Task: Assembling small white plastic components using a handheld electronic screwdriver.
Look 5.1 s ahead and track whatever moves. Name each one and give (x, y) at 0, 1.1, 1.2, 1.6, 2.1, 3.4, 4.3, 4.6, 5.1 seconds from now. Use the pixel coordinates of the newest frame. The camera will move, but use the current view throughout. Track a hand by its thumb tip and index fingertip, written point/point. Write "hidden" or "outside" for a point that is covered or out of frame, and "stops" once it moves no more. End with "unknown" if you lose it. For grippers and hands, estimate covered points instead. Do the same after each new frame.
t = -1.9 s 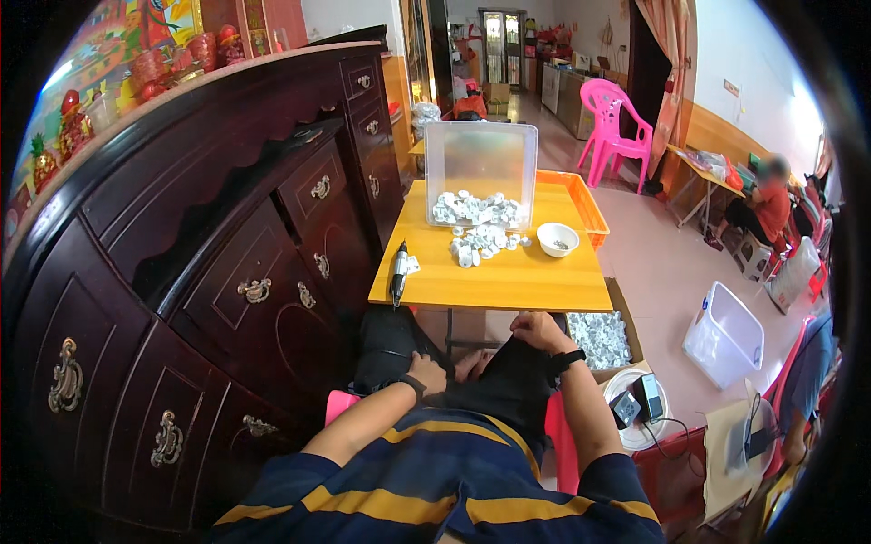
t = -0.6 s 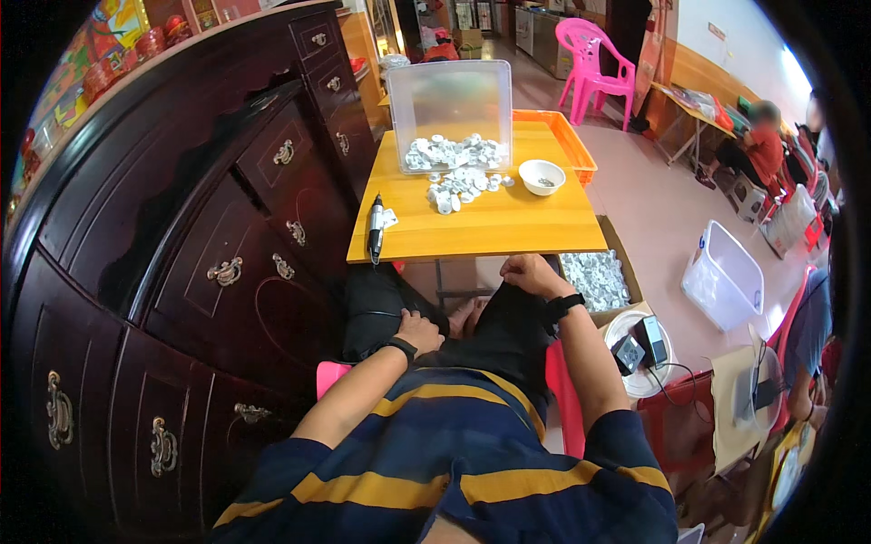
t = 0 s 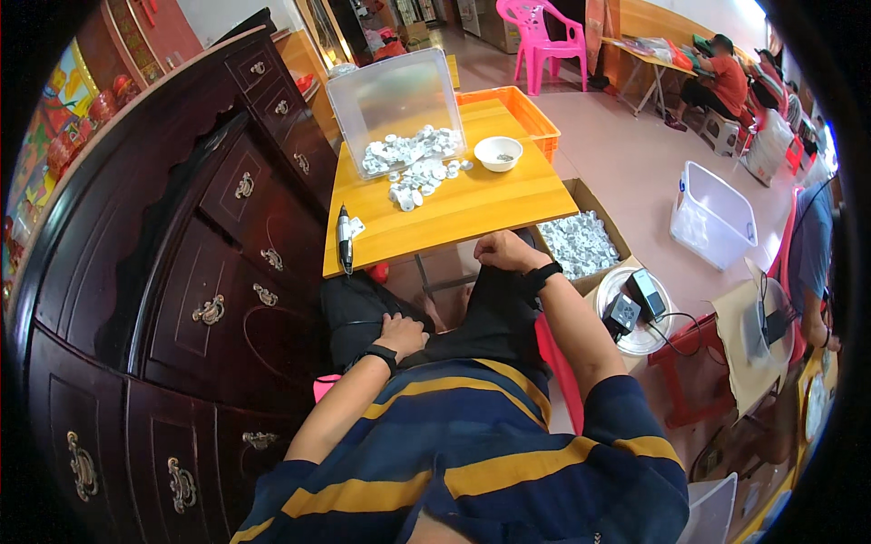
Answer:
left hand: (426, 335)/(416, 332) (428, 336)/(426, 309) (429, 335)/(430, 308) (427, 296)/(427, 275) outside (591, 523)/(667, 496) (338, 232)/(320, 215) (351, 245)/(332, 243) (362, 246)/(346, 238)
right hand: (483, 258)/(477, 255) (485, 261)/(482, 256) (487, 262)/(485, 258) (491, 261)/(488, 258) (489, 260)/(485, 256) (493, 259)/(491, 254) (484, 267)/(482, 264) (493, 203)/(492, 200) (519, 172)/(522, 169)

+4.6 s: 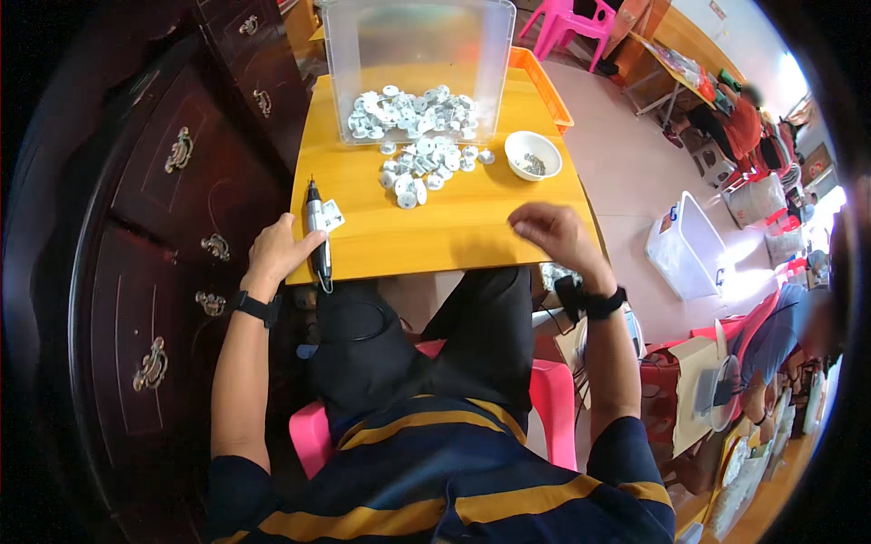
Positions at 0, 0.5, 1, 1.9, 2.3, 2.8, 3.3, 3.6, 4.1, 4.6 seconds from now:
silver and black electric screwdriver: (317, 231) (321, 234) (324, 228) (410, 237) (437, 267) (425, 275) (430, 274) (423, 276) (417, 272) (408, 266)
tiny metal screw: hidden hidden hidden hidden (477, 206) (467, 216) (466, 219) (460, 219) (457, 221) (444, 211)
left hand: (321, 236)/(292, 224) (333, 236)/(310, 217) (339, 254)/(314, 232) (420, 262)/(418, 247) (449, 301)/(438, 266) (439, 308)/(427, 272) (441, 306)/(432, 277) (432, 303)/(437, 280) (433, 307)/(413, 265) (424, 299)/(410, 264)
right hand: (518, 228)/(516, 221) (537, 173)/(539, 169) (536, 167)/(537, 166) (528, 154)/(526, 159) (483, 193)/(478, 193) (475, 200)/(474, 194) (474, 205)/(473, 198) (469, 203)/(468, 198) (462, 206)/(462, 201) (454, 199)/(449, 190)

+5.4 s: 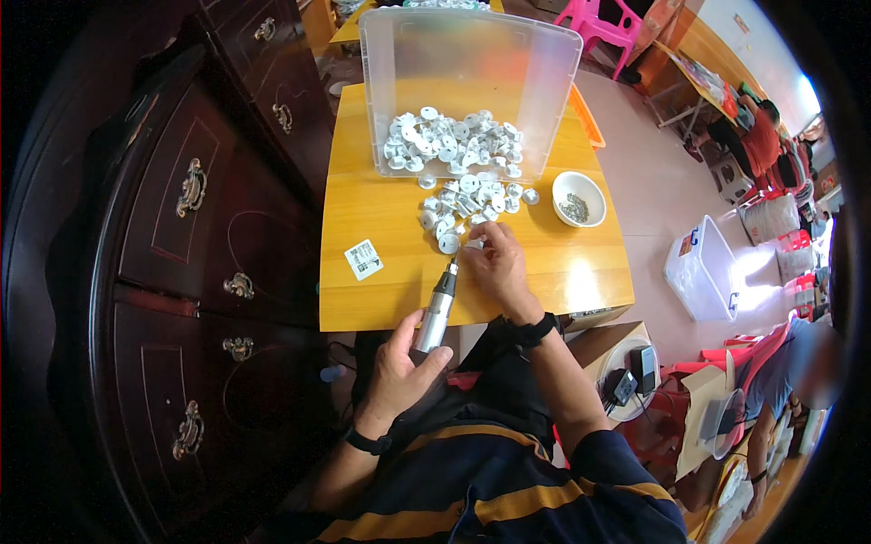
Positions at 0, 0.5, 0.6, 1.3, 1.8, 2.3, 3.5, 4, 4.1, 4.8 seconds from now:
silver and black electric screwdriver: (435, 321) (448, 325) (451, 326) (456, 326) (458, 324) (467, 325) (459, 333) stops
small round white plastic component: (474, 245) (492, 256) (493, 257) (491, 260) (492, 264) (509, 256) (565, 261) stops
tiny metal screw: (456, 254) (475, 261) (478, 262) (484, 265) hidden hidden hidden hidden hidden hidden
tiny metal screw: hidden hidden hidden hidden hidden hidden hidden (553, 199) (538, 210) (483, 262)
left hand: (448, 349)/(428, 312) (460, 353)/(441, 315) (462, 354)/(444, 317) (465, 354)/(448, 318) (463, 348)/(457, 324) (473, 351)/(469, 324) (466, 360)/(453, 329) (468, 358)/(452, 325) stops
right hand: (468, 252)/(472, 235) (485, 261)/(485, 247) (487, 260)/(485, 248) (486, 262)/(484, 251) (486, 266)/(485, 255) (501, 258)/(500, 247) (564, 201)/(570, 201) (557, 202)/(553, 198) (545, 215)/(541, 212) (490, 251)/(490, 245)

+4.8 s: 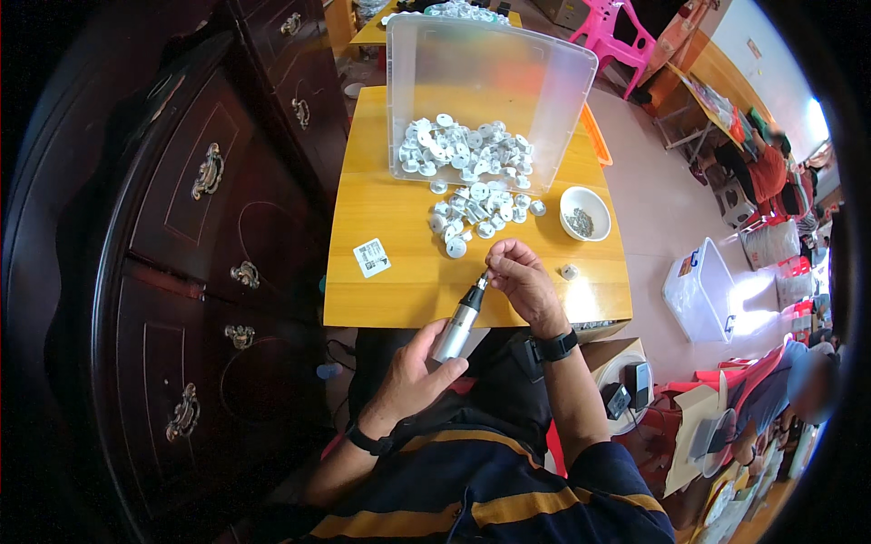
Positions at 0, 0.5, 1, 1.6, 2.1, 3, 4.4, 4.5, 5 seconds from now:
silver and black electric screwdriver: (456, 333) (450, 337) (423, 315) (439, 328) (442, 328) (443, 328) (445, 337) stops
small round white plastic component: (456, 248) (456, 248) (458, 245) (474, 263) (474, 265) (474, 271) (562, 263) stops
tiny metal screw: (489, 268) (487, 269) (446, 245) hidden hidden hidden hidden hidden hidden
left hand: (466, 362)/(452, 323) (456, 361)/(457, 330) (434, 343)/(425, 311) (447, 352)/(438, 324) (452, 353)/(442, 326) (447, 352)/(445, 331) (451, 364)/(443, 333) (451, 362)/(443, 331) (459, 360)/(449, 331)
right hand: (496, 258)/(496, 252) (496, 258)/(490, 251) (460, 254)/(464, 236) (472, 264)/(471, 254) (471, 265)/(469, 256) (469, 274)/(469, 263) (570, 218)/(572, 215) stops

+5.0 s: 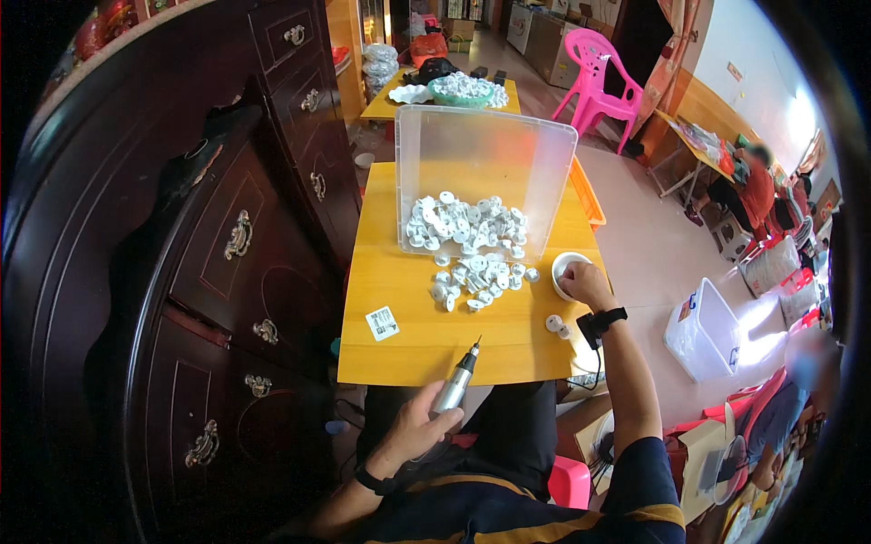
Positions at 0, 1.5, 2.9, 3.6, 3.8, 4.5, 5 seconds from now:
tiny metal screw: hidden (482, 327) (475, 328) (483, 329) (478, 327) (465, 315) (460, 317)
left hand: (461, 411)/(452, 387) (461, 412)/(451, 385) (458, 411)/(443, 377) (446, 406)/(456, 386) (460, 408)/(454, 382) (451, 405)/(435, 372) (450, 405)/(434, 376)
right hand: (564, 280)/(568, 280) (487, 323)/(488, 319) (481, 318)/(481, 313) (491, 318)/(489, 310) (488, 314)/(486, 308) (482, 310)/(480, 300) (478, 308)/(481, 295)

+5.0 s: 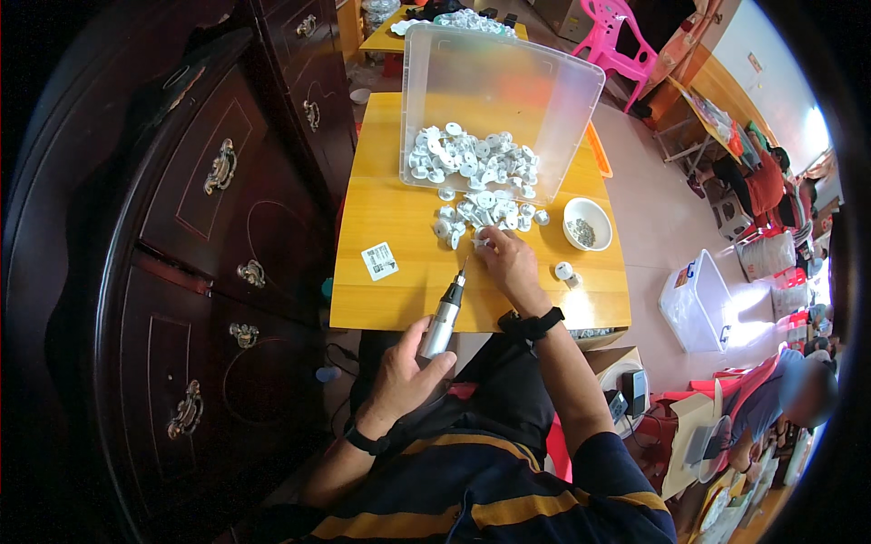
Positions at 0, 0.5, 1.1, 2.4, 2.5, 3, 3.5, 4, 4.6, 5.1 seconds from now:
silver and black electric screwdriver: (441, 329) (449, 330) (451, 333) (464, 331) (464, 331) (463, 330) (463, 331) (461, 333) (446, 322) (426, 270)
small round white plastic component: (482, 242) (498, 258) (508, 263) (500, 273) (499, 274) (498, 275) (499, 276) (498, 278) (511, 272) (558, 276)
tiny metal screw: (465, 260) (477, 262) (482, 266) hidden hidden hidden hidden hidden hidden hidden
left hand: (452, 356)/(434, 323) (457, 358)/(441, 324) (462, 361)/(446, 321) (474, 358)/(459, 323) (474, 358)/(459, 322) (470, 356)/(459, 326) (467, 352)/(462, 330) (466, 350)/(468, 333) (454, 341)/(447, 319) (443, 285)/(422, 266)
right hand: (481, 250)/(485, 237) (508, 262)/(501, 251) (504, 262)/(505, 254) (493, 276)/(494, 267) (493, 276)/(494, 267) (492, 278)/(493, 268) (492, 279)/(493, 269) (492, 281)/(492, 271) (506, 277)/(505, 270) (564, 276)/(563, 265)

